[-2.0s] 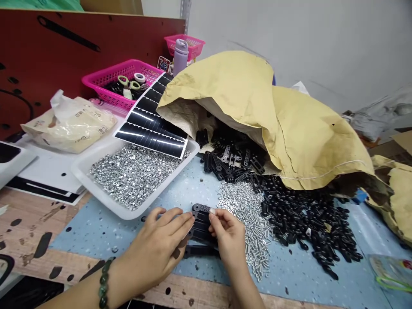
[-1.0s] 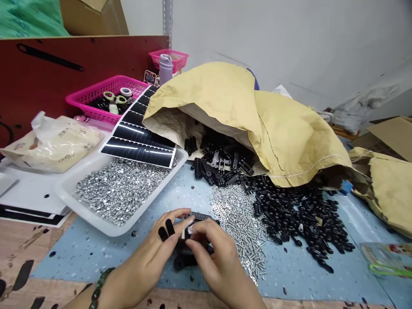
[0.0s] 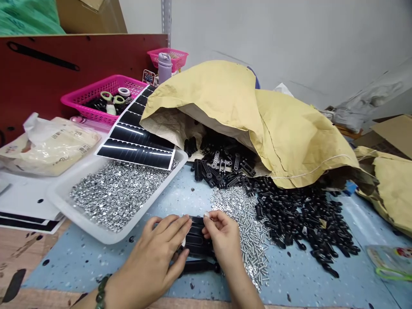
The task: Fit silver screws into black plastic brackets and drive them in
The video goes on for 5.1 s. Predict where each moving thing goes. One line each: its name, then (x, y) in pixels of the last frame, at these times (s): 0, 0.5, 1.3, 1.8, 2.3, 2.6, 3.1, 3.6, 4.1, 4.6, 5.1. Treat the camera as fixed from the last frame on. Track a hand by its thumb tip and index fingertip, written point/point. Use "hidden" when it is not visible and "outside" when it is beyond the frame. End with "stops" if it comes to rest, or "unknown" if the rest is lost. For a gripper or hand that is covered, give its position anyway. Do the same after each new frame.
bunch of black plastic brackets: (198, 244) (198, 244) (188, 254) (185, 257) (191, 257) (197, 288) (184, 263) (186, 251) stops
left hand: (184, 247)/(196, 221) (187, 245)/(201, 220) (188, 277)/(197, 220) (187, 280)/(188, 218) (185, 267)/(201, 229) (194, 307)/(201, 274) (179, 280)/(177, 228) (159, 274)/(183, 234) (173, 302)/(187, 268) outside/(191, 294) outside/(190, 291)
right hand: (204, 215)/(203, 220) (207, 218)/(212, 211) (203, 246)/(197, 223) (176, 286)/(180, 243) (208, 266)/(206, 233) outside/(215, 259) (201, 225)/(198, 238) (173, 292)/(160, 272) (206, 279)/(204, 281) (199, 275)/(198, 276) (200, 276)/(202, 271)

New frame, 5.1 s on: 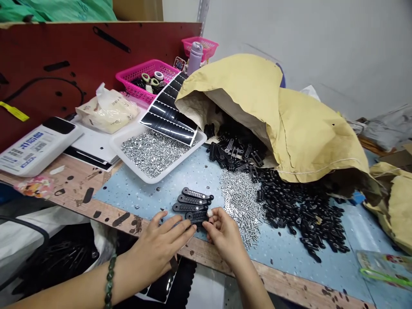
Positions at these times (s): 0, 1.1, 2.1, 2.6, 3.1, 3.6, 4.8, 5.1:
sheet of black adhesive strips: (171, 285) (171, 285) (171, 285) (171, 285) (168, 285) (176, 295) (167, 270) (167, 270)
left hand: (170, 247)/(197, 229) (181, 243)/(194, 220) (184, 238)/(197, 219) (189, 234)/(199, 217) (155, 280)/(153, 263) outside (139, 304)/outside (174, 260)/(185, 243)
right hand: (205, 222)/(207, 220) (205, 211)/(207, 212) (203, 210)/(203, 212) (212, 221)/(208, 212) (197, 308)/(193, 299) outside/(198, 297) outside/(198, 303) (175, 283)/(201, 245)

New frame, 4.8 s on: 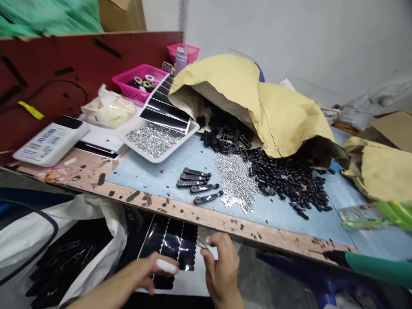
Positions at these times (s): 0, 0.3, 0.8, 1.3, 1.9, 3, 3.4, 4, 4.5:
left hand: (159, 244)/(169, 261) (183, 212)/(190, 205) (173, 194)/(184, 181) (176, 193)/(184, 182) (169, 195)/(185, 182) (172, 188)/(189, 172) (170, 181)/(185, 175) (175, 189)/(187, 175) (177, 190)/(188, 174)
right hand: (204, 250)/(206, 245) (186, 228)/(203, 199) (210, 182)/(208, 185) (194, 177)/(192, 180) (194, 177)/(194, 180) (184, 177)/(185, 167) (185, 181)/(176, 176) (196, 171)/(194, 174) (196, 172)/(193, 176)

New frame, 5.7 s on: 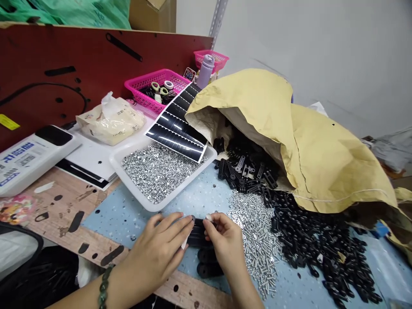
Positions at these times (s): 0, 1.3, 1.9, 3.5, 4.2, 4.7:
bunch of black plastic brackets: (203, 245) (203, 245) (209, 240) hidden hidden hidden
black plastic bracket: hidden hidden hidden (227, 170) (225, 206) (234, 206)
left hand: (180, 240)/(198, 224) (186, 243)/(204, 224) (197, 256)/(217, 227) unknown
right hand: (206, 218)/(205, 221) (263, 271)/(249, 279) (207, 281)/(203, 252) (228, 177)/(232, 168) (290, 201)/(289, 197) (285, 202)/(278, 195)

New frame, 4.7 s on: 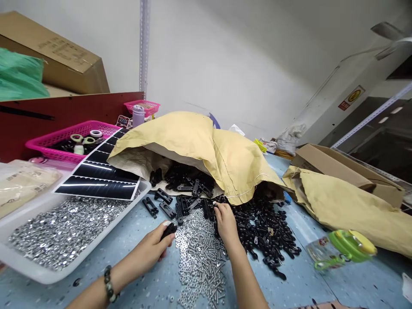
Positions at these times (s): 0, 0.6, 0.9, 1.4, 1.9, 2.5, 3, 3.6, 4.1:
black plastic bracket: (167, 231) (162, 259) (166, 290) (141, 276) (169, 294) (174, 302) outside (151, 304) (151, 304)
black plastic bracket: hidden hidden (179, 213) (179, 213) (179, 213) (179, 213) (179, 211) (167, 230) (167, 253)
left hand: (178, 233)/(176, 232) (166, 266)/(168, 264) (168, 295)/(165, 300) (149, 275)/(147, 279) (167, 294)/(171, 296) (166, 289)/(172, 292) (149, 306)/(167, 304) (174, 231)/(172, 237) (177, 253)/(176, 254)
right hand: (215, 208)/(212, 204) (172, 245)/(167, 240) (175, 265)/(172, 255) (172, 294)/(172, 295) (177, 306)/(171, 303) (175, 305)/outside (186, 218)/(191, 209) (216, 227)/(213, 229) (184, 251)/(173, 251)

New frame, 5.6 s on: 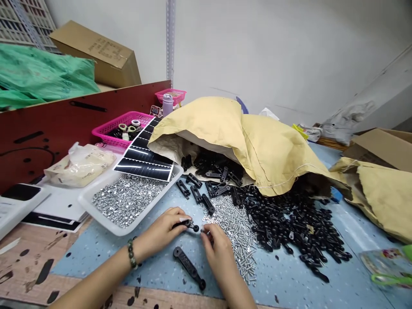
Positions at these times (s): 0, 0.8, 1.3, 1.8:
black plastic bracket: (185, 224) (200, 240) (195, 241) (199, 245)
left hand: (187, 223)/(193, 222) (192, 236)/(200, 236) (191, 236)/(199, 238) (194, 233)/(199, 237)
right hand: (203, 233)/(200, 231) (202, 241)/(199, 239) (209, 209)/(209, 202) (201, 246)/(197, 243)

